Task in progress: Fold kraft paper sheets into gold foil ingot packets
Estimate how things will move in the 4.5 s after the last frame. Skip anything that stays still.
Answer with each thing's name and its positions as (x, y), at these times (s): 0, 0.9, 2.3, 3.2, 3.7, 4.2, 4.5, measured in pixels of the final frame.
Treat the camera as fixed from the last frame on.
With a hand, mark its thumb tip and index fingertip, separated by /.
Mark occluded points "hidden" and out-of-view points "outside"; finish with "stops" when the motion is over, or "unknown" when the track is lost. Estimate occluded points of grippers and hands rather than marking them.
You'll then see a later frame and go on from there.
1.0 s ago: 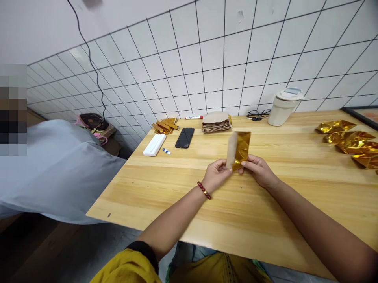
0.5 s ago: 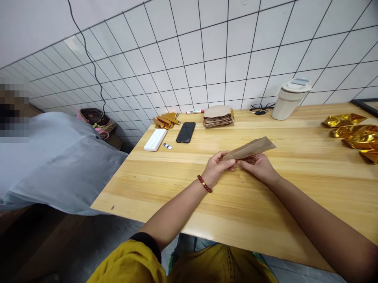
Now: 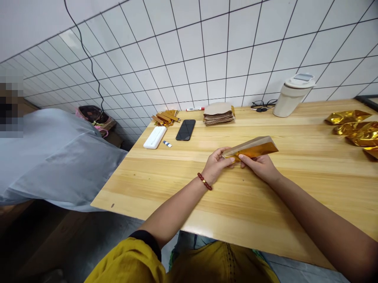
gold foil kraft paper sheet: (250, 149) (252, 149) (249, 144) (246, 149) (233, 153) (221, 147) (222, 152)
left hand: (238, 161)/(232, 150) (237, 161)/(232, 153) (234, 164)/(236, 158) (237, 162)/(229, 160) (224, 153)/(223, 146) (215, 143)/(213, 144) (217, 145)/(216, 147)
right hand: (239, 156)/(243, 165) (239, 155)/(243, 163) (243, 152)/(244, 165) (235, 162)/(234, 164) (239, 153)/(241, 156) (239, 160)/(247, 134) (241, 160)/(231, 154)

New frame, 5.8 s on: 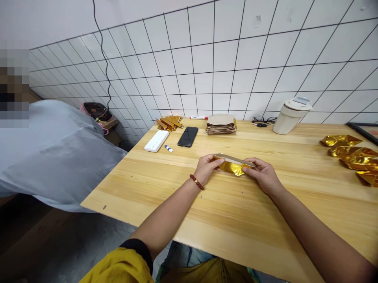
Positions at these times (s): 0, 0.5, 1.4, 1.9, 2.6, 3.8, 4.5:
gold foil kraft paper sheet: (234, 165) (234, 169) (235, 168) (236, 160) (233, 157) (234, 163) (232, 162)
left hand: (227, 160)/(224, 160) (228, 164)/(224, 160) (226, 162)/(227, 162) (226, 162)/(225, 158) (233, 165)/(226, 158) (232, 163)/(232, 167) (232, 164)/(229, 161)

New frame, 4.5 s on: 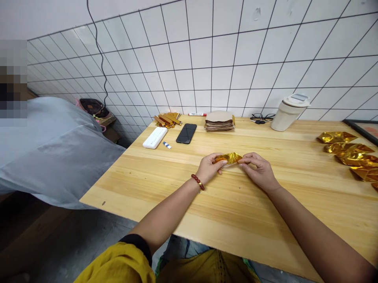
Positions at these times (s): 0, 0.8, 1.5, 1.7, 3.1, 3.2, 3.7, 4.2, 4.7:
gold foil kraft paper sheet: (230, 159) (230, 156) (233, 155) (232, 154) (233, 156) (232, 156) (234, 157) (236, 157) (237, 162)
left hand: (230, 161)/(227, 157) (223, 156)/(216, 154) (229, 166)/(225, 159) (225, 163)/(224, 162) (227, 160)/(225, 156) (227, 160)/(224, 151) (226, 158)/(221, 153) (229, 165)/(229, 159) (224, 156)/(222, 158)
right hand: (241, 163)/(238, 163) (243, 163)/(240, 162) (245, 159)/(244, 158) (245, 160)/(246, 157) (244, 159)/(248, 152) (244, 159)/(249, 152) (247, 157)/(248, 155) (250, 157)/(253, 156) (253, 153)/(248, 153)

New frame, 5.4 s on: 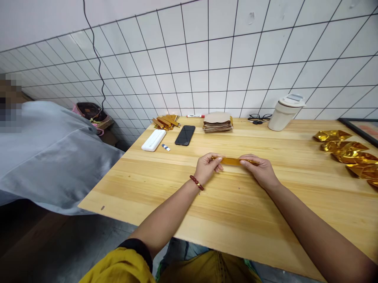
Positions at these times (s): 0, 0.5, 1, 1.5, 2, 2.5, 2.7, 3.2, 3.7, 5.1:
gold foil kraft paper sheet: (232, 162) (230, 161) (234, 152) (234, 130) (232, 129) (232, 127) stops
left hand: (224, 157)/(222, 156) (223, 156)/(222, 160) (231, 141)/(228, 145) (225, 124)/(224, 129) (225, 123)/(225, 128) (225, 123)/(225, 126) (225, 125)/(225, 125) (225, 123)/(225, 123) stops
right hand: (240, 162)/(239, 161) (239, 162)/(238, 162) (244, 154)/(241, 154) (242, 129)/(241, 134) (240, 127)/(239, 131) (240, 125)/(240, 129) (239, 126)/(240, 129) (241, 128)/(245, 124) (245, 126)/(242, 124) (243, 124)/(240, 123)

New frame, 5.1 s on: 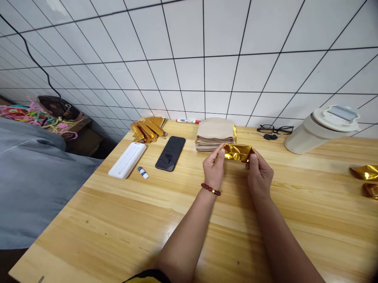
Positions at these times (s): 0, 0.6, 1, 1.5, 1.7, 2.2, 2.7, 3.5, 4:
gold foil kraft paper sheet: (237, 153) (245, 154) (241, 155) (240, 156) (240, 157) (229, 154) (225, 158) (227, 159) (222, 158)
left hand: (225, 149)/(225, 143) (234, 157)/(237, 147) (228, 153)/(221, 138) (227, 150)/(222, 143) (237, 156)/(229, 143) (221, 148)/(216, 142) (222, 153)/(218, 138) (230, 158)/(219, 140) (223, 150)/(213, 142)
right hand: (253, 155)/(248, 147) (262, 151)/(250, 159) (258, 152)/(247, 158) (259, 154)/(249, 155) (261, 153)/(252, 151) (240, 161)/(242, 155) (235, 163)/(236, 155) (230, 163)/(234, 155) (231, 164)/(233, 153)

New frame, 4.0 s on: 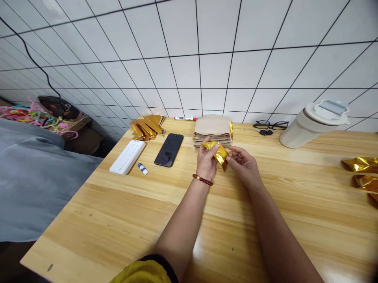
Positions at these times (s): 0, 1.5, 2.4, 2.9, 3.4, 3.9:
gold foil kraft paper sheet: (219, 153) (228, 159) (231, 151) (231, 153) (228, 153) (229, 150)
left hand: (219, 145)/(210, 138) (223, 148)/(216, 139) (226, 148)/(221, 141) (228, 152)/(223, 144) (228, 155)/(223, 141) (219, 147)/(219, 139)
right hand: (226, 158)/(228, 148) (241, 150)/(232, 149) (239, 150)/(238, 146) (238, 152)/(238, 147) (230, 156)/(237, 143) (240, 152)/(244, 142)

